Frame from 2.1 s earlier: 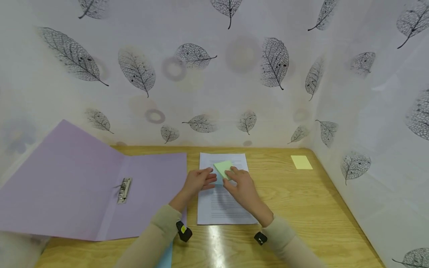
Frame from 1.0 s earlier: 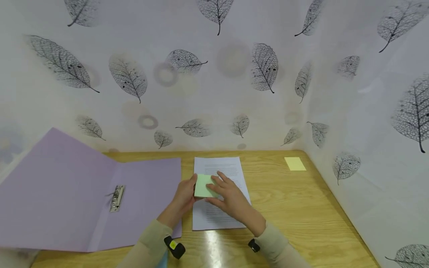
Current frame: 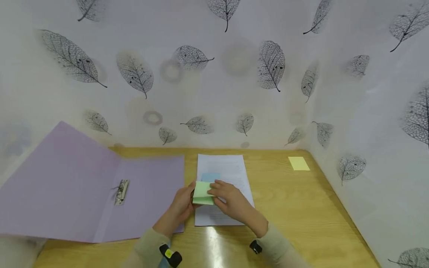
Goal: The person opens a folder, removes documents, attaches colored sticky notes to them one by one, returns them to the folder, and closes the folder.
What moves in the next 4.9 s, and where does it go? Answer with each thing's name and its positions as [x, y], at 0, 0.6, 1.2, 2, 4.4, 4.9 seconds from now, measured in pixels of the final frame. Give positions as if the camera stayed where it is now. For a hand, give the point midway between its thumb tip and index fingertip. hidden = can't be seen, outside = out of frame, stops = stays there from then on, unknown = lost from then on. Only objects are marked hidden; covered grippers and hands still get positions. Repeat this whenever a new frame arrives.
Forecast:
green sticky note pad: [203, 194] [206, 196] [205, 198] [206, 200] [114, 257] [112, 257]
single green sticky note: hidden [205, 185] [205, 181] [208, 181] [230, 170] [228, 172]
left hand: [199, 185] [201, 190] [201, 193] [200, 196] [101, 253] [114, 234]
right hand: [210, 197] [212, 187] [213, 182] [214, 181] [236, 173] [234, 175]

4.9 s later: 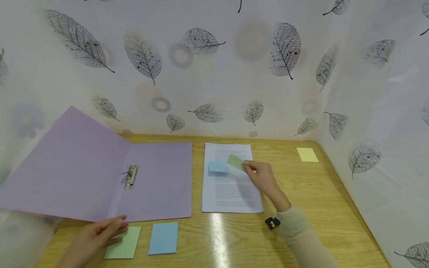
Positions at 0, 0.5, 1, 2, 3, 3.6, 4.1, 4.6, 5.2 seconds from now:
single green sticky note: [236, 162] [228, 166] [219, 173] [224, 184] [243, 188] stops
left hand: [124, 219] [190, 178] [209, 171] [218, 172] [237, 186] [237, 186] [237, 186] [237, 186] [238, 193]
right hand: [242, 165] [235, 170] [227, 177] [231, 176] [245, 178] [243, 182] [246, 187] stops

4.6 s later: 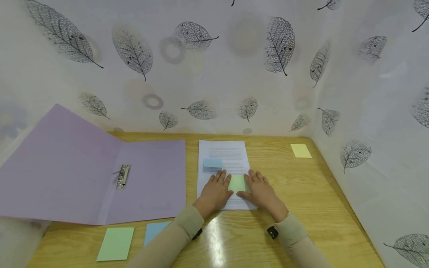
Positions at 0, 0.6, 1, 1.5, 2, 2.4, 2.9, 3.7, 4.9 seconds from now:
single green sticky note: [237, 183] [237, 185] [237, 185] [229, 179] hidden hidden hidden hidden hidden
top printed white page: [226, 174] [226, 174] [226, 174] [225, 170] [222, 166] [200, 154] [171, 155] [168, 159] [163, 159]
left hand: [231, 184] [233, 190] [232, 202] [224, 191] [216, 178] [184, 164] [144, 174] [141, 179] [177, 184]
right hand: [242, 185] [243, 185] [242, 184] [252, 172] [249, 186] stops

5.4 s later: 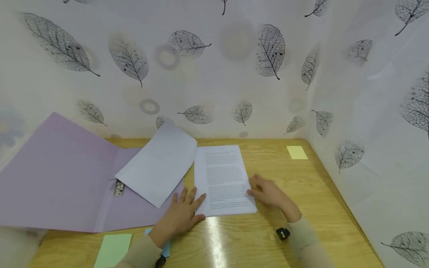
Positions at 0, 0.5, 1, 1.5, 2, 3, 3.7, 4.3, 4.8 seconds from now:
yellow sticky note pad: [297, 153] [297, 153] [293, 151] [283, 156] [254, 166] [211, 186] [202, 195] [204, 200] [209, 202]
single yellow sticky note: hidden hidden hidden hidden hidden hidden hidden [205, 193] [210, 184]
right hand: [251, 183] [293, 148] [294, 154] [284, 159] [256, 169] [209, 194] [209, 204] [214, 190] [218, 183]

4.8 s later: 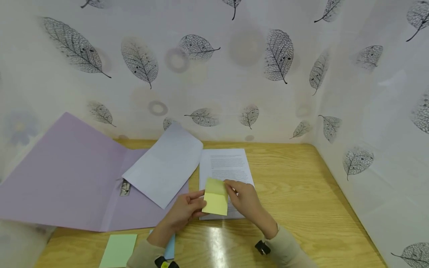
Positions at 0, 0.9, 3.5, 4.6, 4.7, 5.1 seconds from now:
yellow sticky note pad: [215, 204] [206, 208] [83, 252] [80, 253] stops
single yellow sticky note: [216, 186] [228, 177] [228, 177] [217, 184] [214, 185] [208, 188]
left hand: [206, 197] [197, 203] [79, 241] [200, 185] stops
right hand: [224, 185] [234, 178] [234, 179] [224, 185] [222, 187] [216, 193]

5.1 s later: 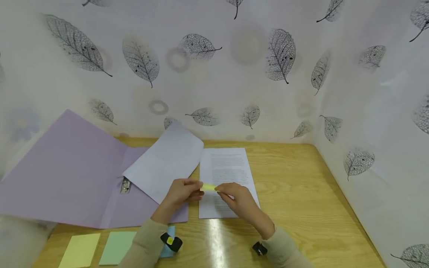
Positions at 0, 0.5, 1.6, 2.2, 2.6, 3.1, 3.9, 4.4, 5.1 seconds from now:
single yellow sticky note: [208, 188] [212, 193] [216, 183] stops
left hand: [202, 185] [203, 183] [208, 173] [213, 181] [213, 182] [212, 182] [211, 181] [210, 181] [151, 165]
right hand: [217, 193] [220, 191] [220, 174] [220, 175] [221, 175] [217, 178] [217, 182] [224, 182] [224, 184]

